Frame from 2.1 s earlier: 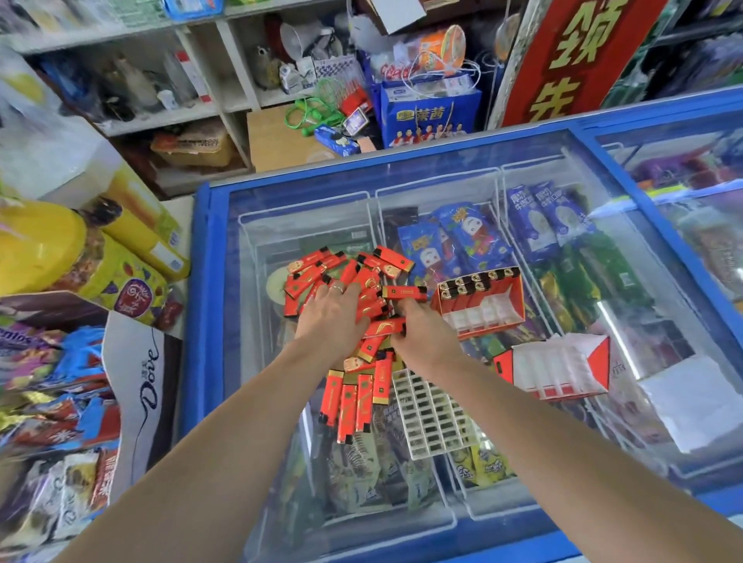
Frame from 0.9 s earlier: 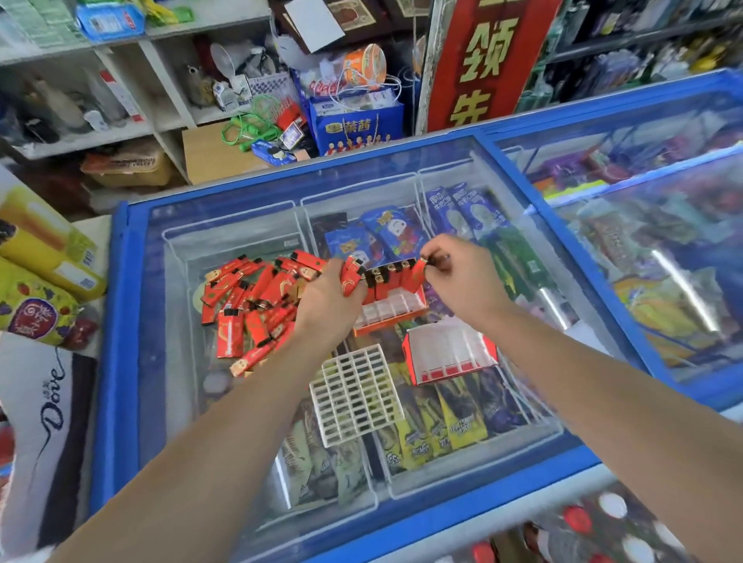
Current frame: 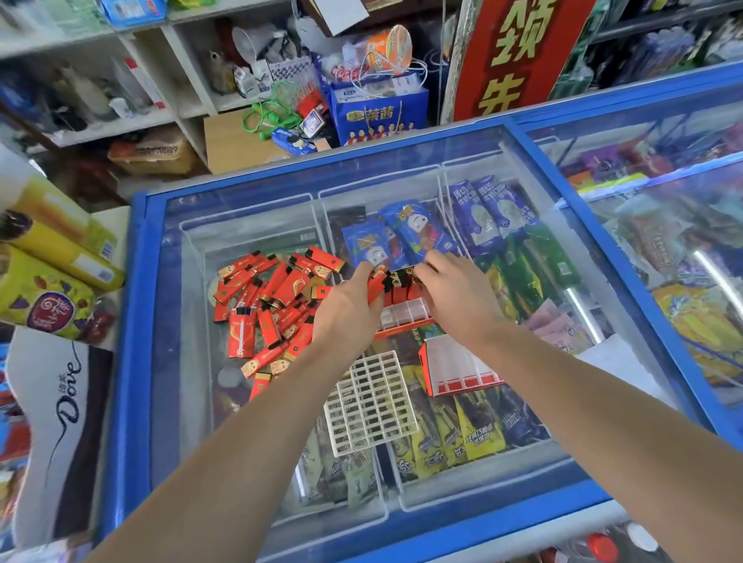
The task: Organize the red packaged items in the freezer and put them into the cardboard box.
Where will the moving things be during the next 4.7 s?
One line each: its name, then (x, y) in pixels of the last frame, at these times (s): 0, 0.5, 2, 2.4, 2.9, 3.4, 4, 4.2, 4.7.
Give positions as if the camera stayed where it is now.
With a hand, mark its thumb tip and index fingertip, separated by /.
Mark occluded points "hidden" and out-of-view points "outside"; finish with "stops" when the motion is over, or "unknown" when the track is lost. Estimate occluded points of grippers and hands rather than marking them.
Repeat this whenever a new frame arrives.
bunch of red lighters: (375, 286) (392, 272) (366, 294) (373, 285) (348, 296) hidden hidden hidden hidden
left hand: (378, 290)/(374, 270) (399, 284)/(390, 278) (371, 291)/(371, 280) (378, 288)/(376, 277) (356, 306)/(352, 283) (351, 320)/(358, 284) (300, 329)/(300, 294) (288, 334)/(284, 298) (280, 345)/(249, 326)
right hand: (439, 286)/(423, 275) (413, 267)/(406, 256) (445, 282)/(433, 269) (419, 272)/(408, 250) (388, 290)/(378, 282) (384, 306)/(375, 301) (388, 309)/(378, 305) (385, 305)/(372, 292) (316, 311)/(307, 297)

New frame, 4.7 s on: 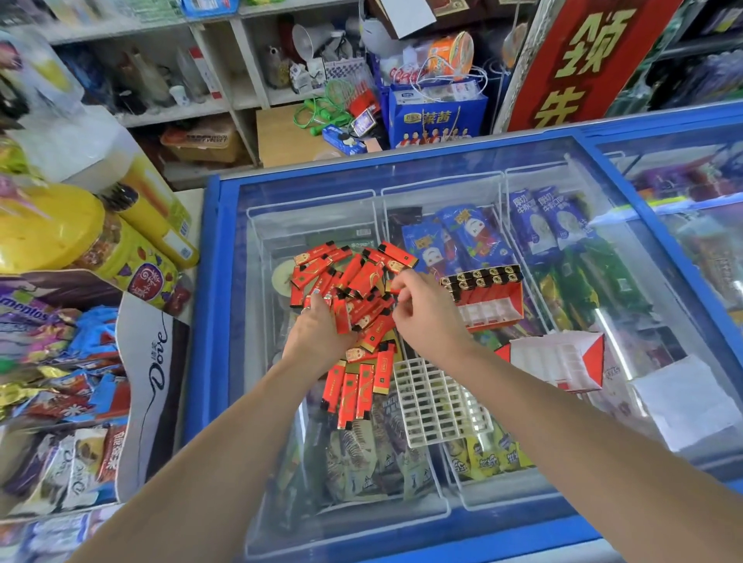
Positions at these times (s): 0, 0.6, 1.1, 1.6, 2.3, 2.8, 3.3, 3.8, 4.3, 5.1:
bunch of red lighters: (340, 313) (323, 312) (326, 311) (335, 307) (311, 291) (328, 284) (421, 277) (435, 283) (436, 279) (443, 269)
bunch of red lighters: hidden (361, 278) (373, 281) (380, 288) (358, 276) (424, 274) (514, 271) (489, 295) (473, 294) (515, 278)
left hand: (356, 334)/(327, 312) (342, 329)/(299, 307) (348, 330)/(308, 307) (328, 323)/(315, 304) (318, 303)/(325, 293) (339, 282)/(339, 288) (439, 271)/(423, 292) (451, 280)/(447, 293) (452, 278)/(451, 285) (460, 267)/(452, 270)
right hand: (403, 303)/(395, 288) (362, 279)/(367, 262) (373, 284)/(378, 276) (377, 288)/(378, 282) (378, 285)/(355, 278) (384, 283)/(363, 265) (500, 278)/(496, 265) (495, 300)/(481, 289) (485, 301)/(468, 284) (503, 276)/(497, 263)

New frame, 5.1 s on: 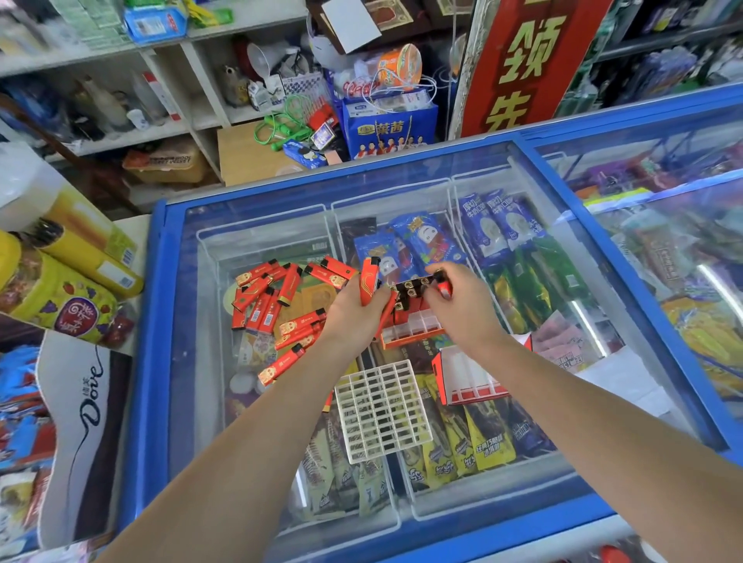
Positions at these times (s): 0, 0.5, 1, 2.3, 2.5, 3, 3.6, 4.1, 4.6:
bunch of red lighters: (370, 283) (372, 287) (370, 288) (392, 277) (396, 277) (394, 278) (393, 280) (400, 281) (438, 294)
red lighter: hidden hidden hidden (411, 303) (418, 304) (430, 306) (437, 301) hidden hidden
left hand: (385, 280)/(382, 283) (385, 287)/(383, 302) (388, 287)/(386, 300) (408, 278)/(407, 283) (414, 282)/(413, 287) (412, 284)/(412, 293) (405, 286)/(402, 290) (412, 286)/(407, 294) (453, 299)/(438, 293)
right hand: (430, 286)/(423, 274) (439, 300)/(429, 286) (435, 302)/(419, 287) (429, 286)/(418, 274) (437, 296)/(420, 276) (449, 296)/(445, 284) (451, 297)/(440, 289) (456, 297)/(438, 287) (455, 279)/(447, 269)

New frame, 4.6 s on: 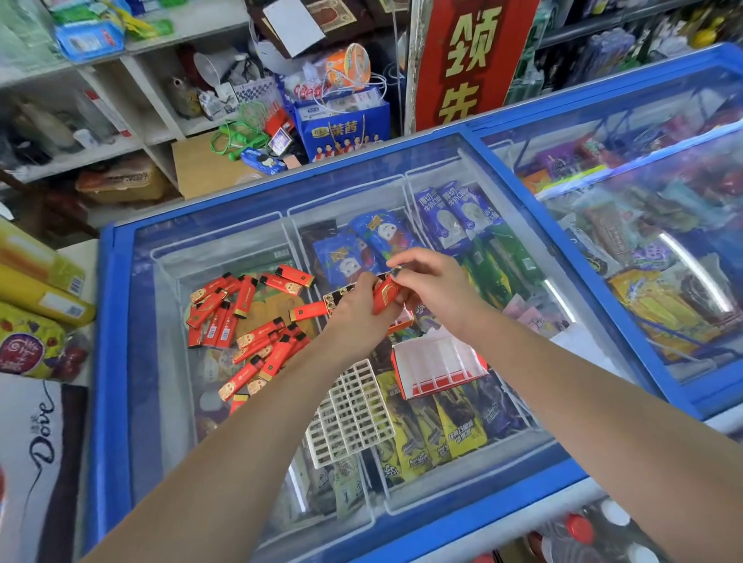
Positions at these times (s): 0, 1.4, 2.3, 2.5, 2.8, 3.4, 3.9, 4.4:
bunch of red lighters: hidden hidden hidden hidden (200, 311) (194, 319) (189, 325) (202, 327)
left hand: (399, 296)/(385, 291) (343, 317)/(341, 307) (328, 311)/(321, 308) (255, 306)/(253, 303) (199, 319)/(189, 307) (187, 316)/(181, 315) (195, 328)/(191, 334) (208, 337)/(194, 341)
right hand: (398, 277)/(390, 267) (415, 302)/(405, 292) (370, 295)/(360, 286) (316, 294)/(305, 282) (251, 318)/(238, 290) (254, 322)/(241, 285) (249, 325)/(243, 307) (277, 326)/(270, 309)

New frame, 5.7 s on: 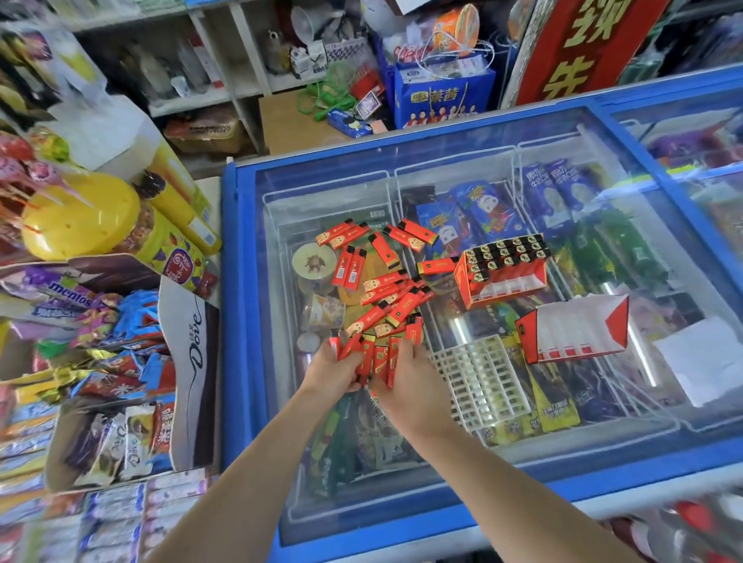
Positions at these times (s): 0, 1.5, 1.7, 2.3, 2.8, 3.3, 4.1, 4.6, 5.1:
bunch of red lighters: (346, 349) (428, 318) (459, 286) (491, 248) (457, 249) (457, 252) (480, 252) (507, 273) (458, 261)
red lighter: (392, 362) (495, 322) (537, 299) (559, 270) (544, 259) (509, 273) hidden hidden hidden
red lighter: hidden hidden hidden hidden hidden hidden hidden (516, 258) (538, 260)
left hand: (359, 355)/(359, 358) (463, 310)/(428, 316) (493, 288)/(467, 297) (521, 257)/(507, 262) (484, 256)/(447, 249) (479, 259)/(441, 238) (503, 232)/(468, 241) (509, 226)/(528, 273) (479, 274)/(462, 267)
right hand: (375, 372)/(393, 349) (496, 348)/(486, 341) (530, 329)/(531, 313) (558, 295)/(550, 268) (556, 260)/(552, 243) (520, 273)/(505, 266) (541, 257)/(527, 236) (532, 257)/(522, 243) (555, 255)/(551, 241)

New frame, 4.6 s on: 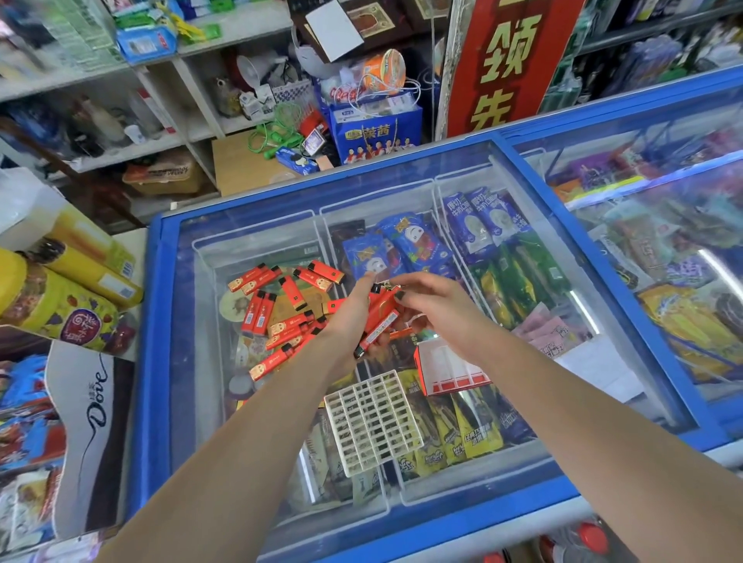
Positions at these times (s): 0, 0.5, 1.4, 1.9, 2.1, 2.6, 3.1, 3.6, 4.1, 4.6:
bunch of red lighters: (377, 316) (344, 303) (351, 302) (351, 303) (349, 302) (347, 296) (374, 267) (383, 281) (381, 273) (378, 270)
red lighter: (384, 301) (412, 300) (399, 310) hidden hidden hidden hidden hidden hidden hidden
red lighter: hidden hidden hidden hidden hidden hidden (400, 300) (416, 299) (429, 290) (421, 300)
left hand: (374, 272)/(398, 314) (363, 315)/(350, 308) (375, 309)/(345, 293) (377, 308)/(337, 287) (376, 309)/(343, 294) (374, 298)/(341, 290) (399, 281)/(386, 281) (417, 304)/(401, 310) (412, 292)/(401, 295) (402, 274)/(402, 283)
right hand: (399, 300)/(390, 286) (427, 293)/(422, 281) (408, 304)/(405, 302) (414, 316)/(405, 307) (429, 328)/(408, 317) (424, 315)/(408, 310) (412, 291)/(400, 276) (433, 291)/(426, 278) (443, 287)/(440, 273) (432, 305)/(421, 297)

